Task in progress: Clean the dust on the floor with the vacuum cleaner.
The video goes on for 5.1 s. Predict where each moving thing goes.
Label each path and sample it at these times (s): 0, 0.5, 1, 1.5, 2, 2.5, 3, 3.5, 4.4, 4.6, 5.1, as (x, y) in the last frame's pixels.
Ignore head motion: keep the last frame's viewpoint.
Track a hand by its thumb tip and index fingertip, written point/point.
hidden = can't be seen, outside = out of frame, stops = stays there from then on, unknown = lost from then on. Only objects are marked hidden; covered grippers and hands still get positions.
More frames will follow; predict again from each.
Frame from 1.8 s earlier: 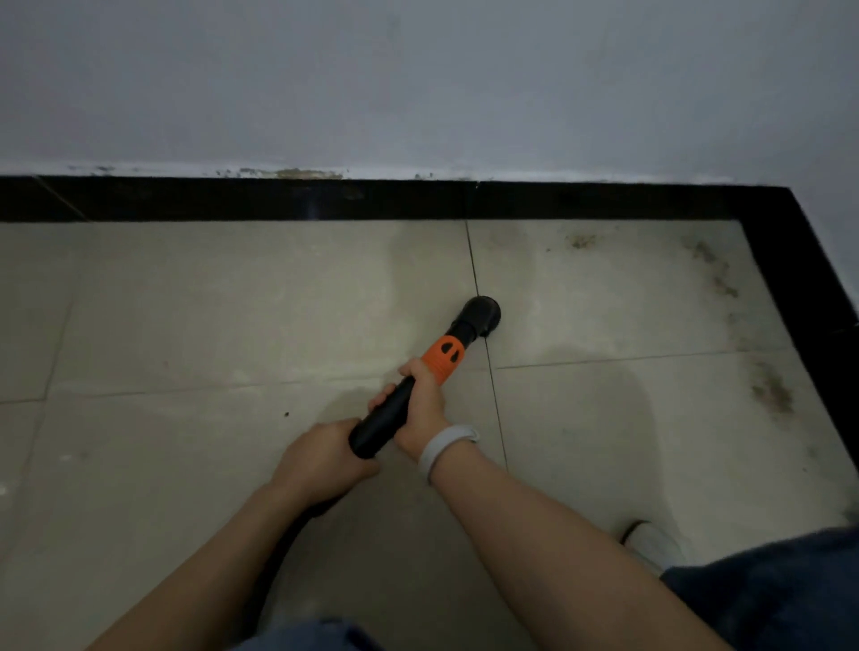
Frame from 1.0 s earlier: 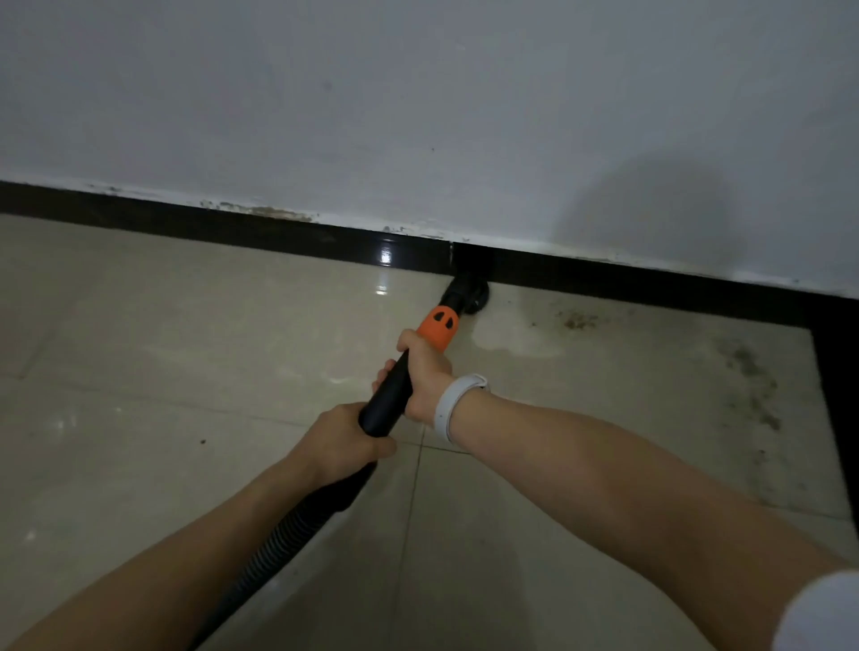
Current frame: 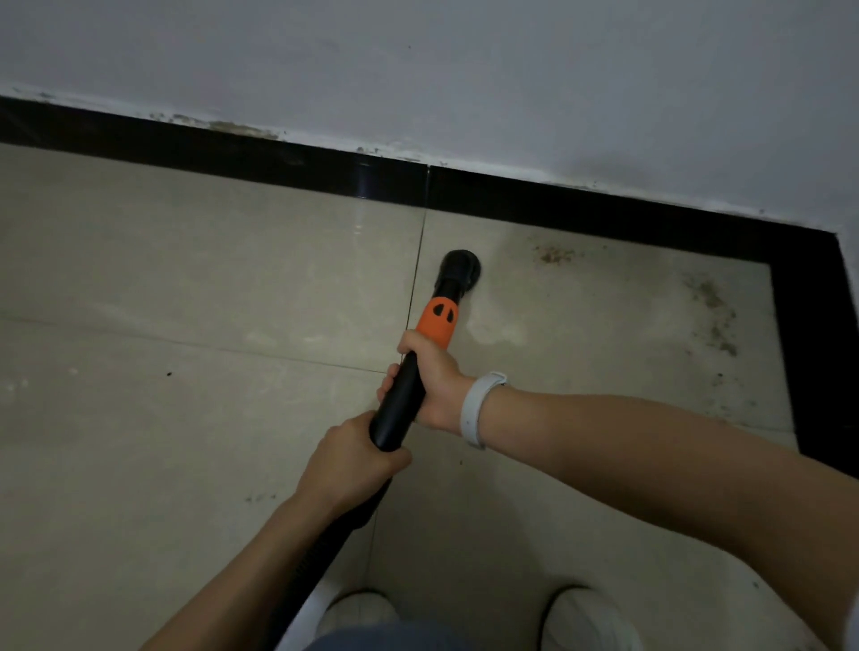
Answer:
black and orange vacuum wand with hose: (436, 322) (567, 321) (513, 288) (541, 284) (498, 331) (617, 288) (735, 297) (791, 299) (656, 328) (705, 341) (763, 342)
left hand: (403, 452)/(391, 445) (506, 422)/(497, 411) (479, 405)/(468, 394) (495, 389)/(485, 380) (453, 447)/(446, 434) (553, 386)/(545, 374) (661, 383)/(649, 370) (705, 382)/(688, 366) (587, 425)/(575, 409) (628, 433)/(617, 414) (668, 412)/(653, 390)
right hand: (389, 357)/(396, 361) (511, 338)/(519, 346) (466, 315)/(470, 322) (497, 308)/(505, 315) (450, 361)/(459, 366) (567, 306)/(577, 315) (677, 309)/(686, 316) (733, 305)/(744, 315) (605, 342)/(617, 353) (650, 351)/(661, 364) (707, 342)/(721, 354)

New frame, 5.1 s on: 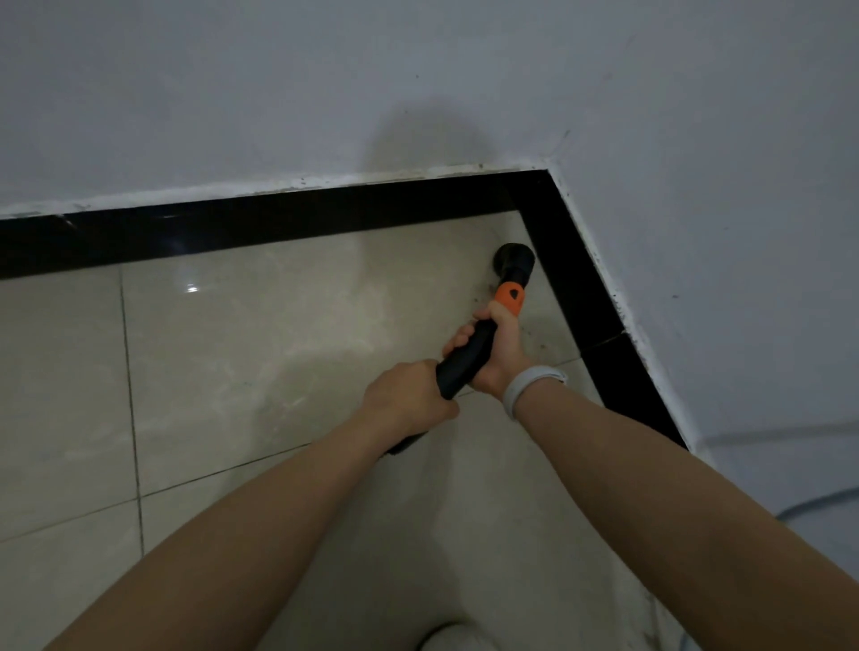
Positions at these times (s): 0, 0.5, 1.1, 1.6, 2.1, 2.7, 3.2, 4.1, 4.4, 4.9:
black and orange vacuum wand with hose: (509, 299) (392, 349) (535, 344) (397, 329) (532, 427) (405, 441) (520, 444) (466, 460) (416, 499) (47, 646)
left hand: (456, 403)/(440, 383) (328, 481)/(313, 469) (472, 453)/(460, 427) (339, 460)/(328, 448) (453, 554)/(442, 528) (306, 583)/(297, 567) (436, 573)/(428, 557) (372, 593)/(369, 570) (312, 648)/(306, 618) outside
right hand: (467, 315)/(477, 327) (332, 379)/(343, 387) (488, 359)/(497, 372) (341, 358)/(349, 366) (475, 441)/(484, 457) (338, 459)/(343, 471) (461, 454)/(471, 469) (407, 469)/(414, 486) (350, 518)/(357, 537) outside

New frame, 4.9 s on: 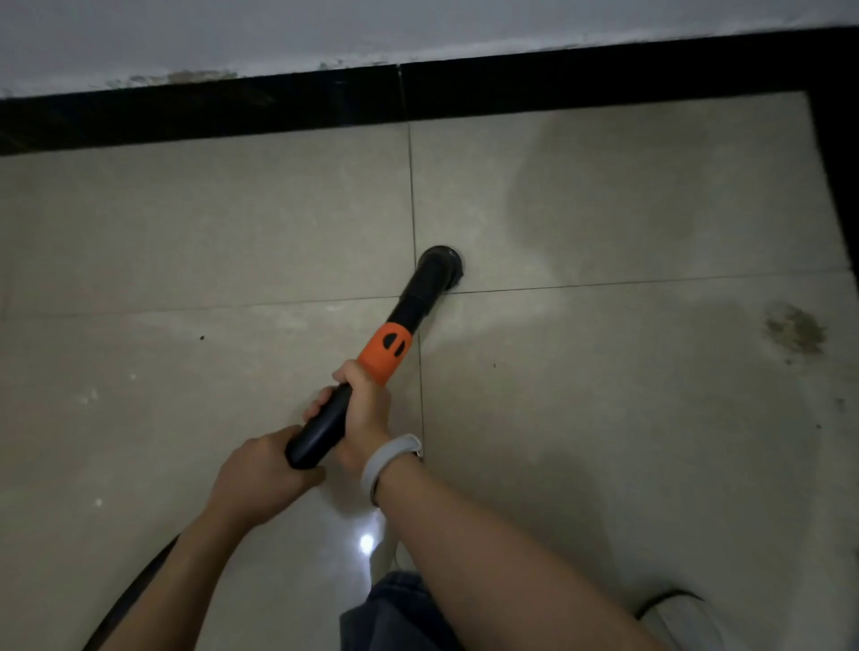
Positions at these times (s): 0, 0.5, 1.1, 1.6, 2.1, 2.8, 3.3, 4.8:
black and orange vacuum wand with hose: (385, 353) (519, 351) (750, 365) (745, 387) (744, 319) (768, 368) (817, 319) outside
left hand: (318, 470)/(311, 455) (426, 454)/(422, 440) (616, 439)/(609, 419) (607, 459)/(606, 436) (630, 398)/(626, 376) (640, 427)/(637, 408) (693, 396)/(685, 382) (693, 584)/(708, 569)
right hand: (320, 382)/(329, 387) (457, 360)/(462, 370) (667, 355)/(675, 365) (669, 373)/(679, 382) (676, 317)/(685, 325) (697, 357)/(705, 368) (744, 318)/(747, 325) (793, 553)/(800, 571)

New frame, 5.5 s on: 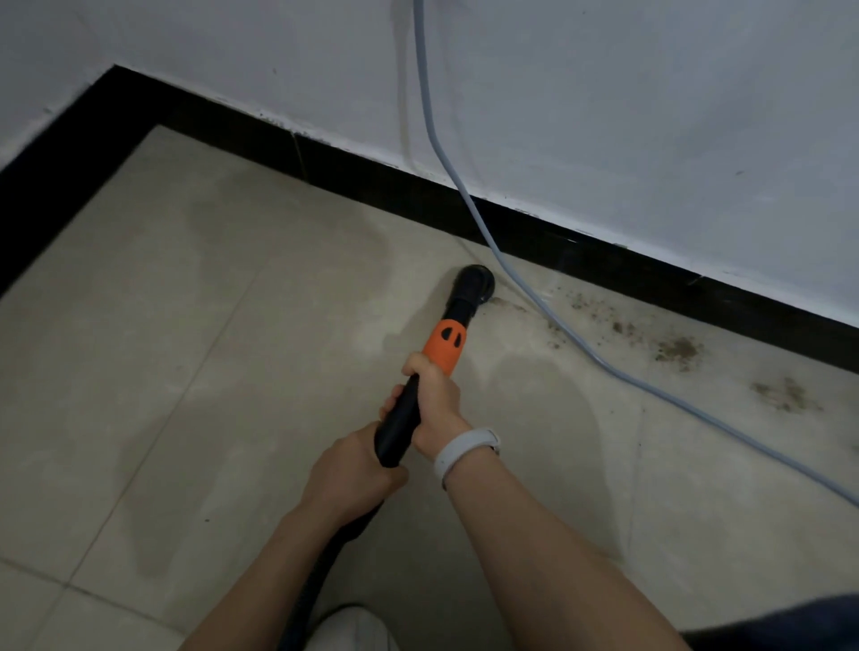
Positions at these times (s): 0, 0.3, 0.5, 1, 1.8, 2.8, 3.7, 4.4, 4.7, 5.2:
black and orange vacuum wand with hose: (444, 346) (512, 391) (509, 391) (352, 378) (296, 438) (437, 479) (476, 309) (501, 319) (537, 333) (531, 325)
left hand: (398, 472)/(392, 456) (438, 500)/(438, 484) (431, 497)/(428, 482) (312, 513)/(308, 497) (249, 601)/(240, 575) (330, 639)/(328, 604) (437, 433)/(429, 426) (475, 444)/(465, 439) (495, 444)/(491, 441) (513, 399)/(497, 419)
right hand: (393, 377)/(401, 380) (452, 409)/(461, 415) (448, 406)/(457, 413) (297, 414)/(308, 418) (233, 486)/(242, 492) (364, 503)/(373, 516) (430, 343)/(441, 348) (461, 353)/(470, 354) (489, 352)/(496, 362) (509, 312)/(513, 316)

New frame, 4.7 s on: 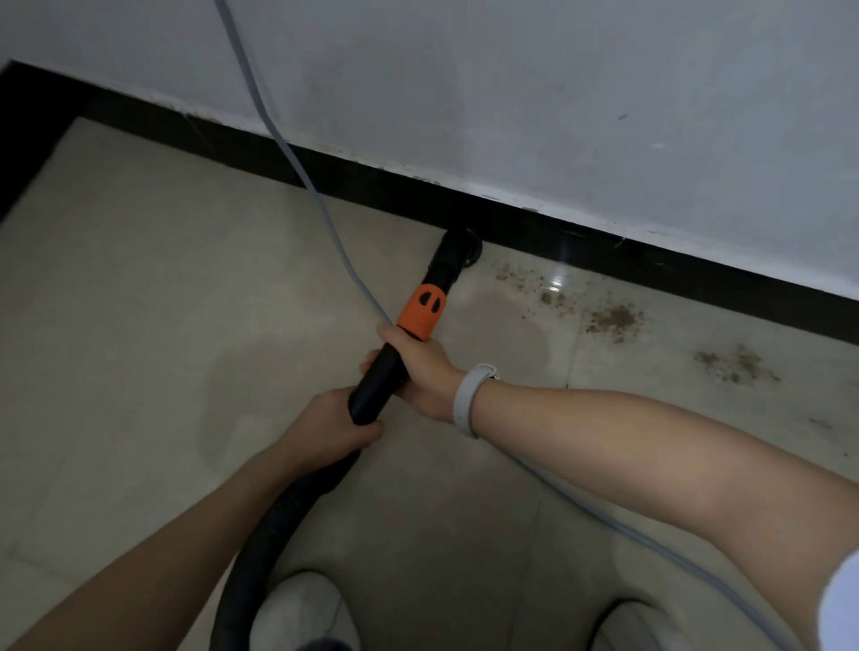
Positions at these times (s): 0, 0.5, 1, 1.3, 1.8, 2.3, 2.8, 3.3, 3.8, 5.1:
black and orange vacuum wand with hose: (421, 313) (416, 305) (422, 308) (445, 316) (569, 343) (629, 354) (524, 332) (420, 362) (590, 389) (517, 382)
left hand: (375, 428)/(363, 426) (386, 383)/(374, 403) (400, 376)/(384, 403) (423, 383)/(404, 409) (539, 403)/(502, 421) (587, 400)/(546, 411) (495, 389)/(462, 407) (399, 434)/(375, 460) (550, 444)/(511, 455) (484, 443)/(451, 466)
right hand: (371, 335)/(379, 344) (395, 291)/(408, 294) (403, 296)/(417, 300) (426, 299)/(434, 307) (551, 323)/(552, 331) (607, 326)/(606, 332) (504, 309)/(505, 319) (394, 340)/(406, 343) (565, 363)/(566, 370) (496, 353)/(497, 370)

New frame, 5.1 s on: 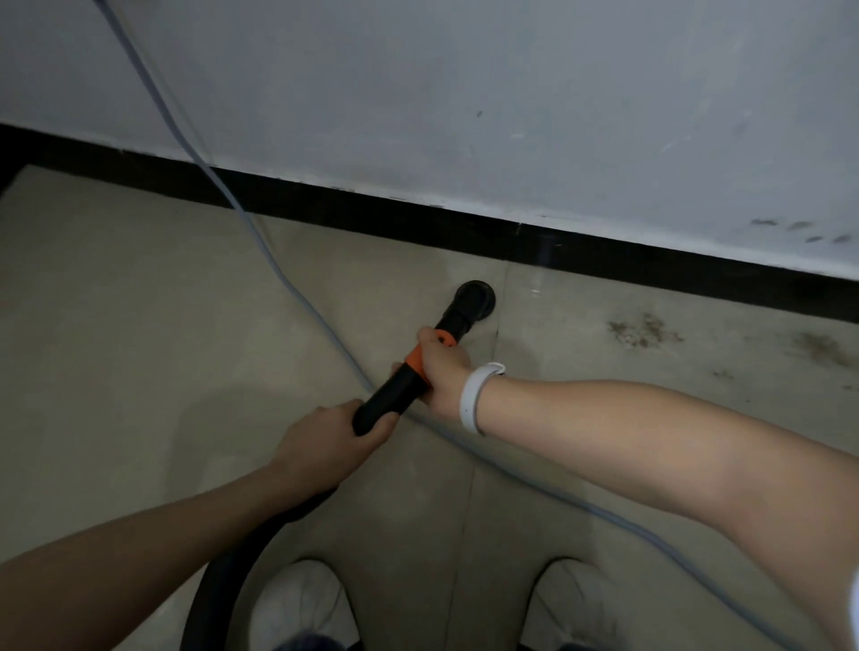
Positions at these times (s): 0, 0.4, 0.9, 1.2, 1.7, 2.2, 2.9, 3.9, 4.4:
black and orange vacuum wand with hose: (427, 354) (418, 408) (268, 431) (361, 442) (475, 417) (533, 406) (719, 438) (683, 379) (637, 339)
left hand: (394, 409)/(366, 435) (374, 461)/(342, 475) (233, 506)/(209, 535) (319, 509)/(285, 522) (427, 460)/(400, 461) (482, 441)/(452, 437) (664, 463)/(622, 451) (636, 406)/(593, 396) (596, 371)/(555, 363)
right hand: (410, 333)/(414, 349) (403, 384)/(408, 403) (250, 405)/(271, 422) (344, 417)/(351, 436) (464, 387)/(466, 406) (524, 375)/(524, 394) (703, 409)/(693, 427) (667, 353)/(664, 371) (627, 316)/(618, 332)

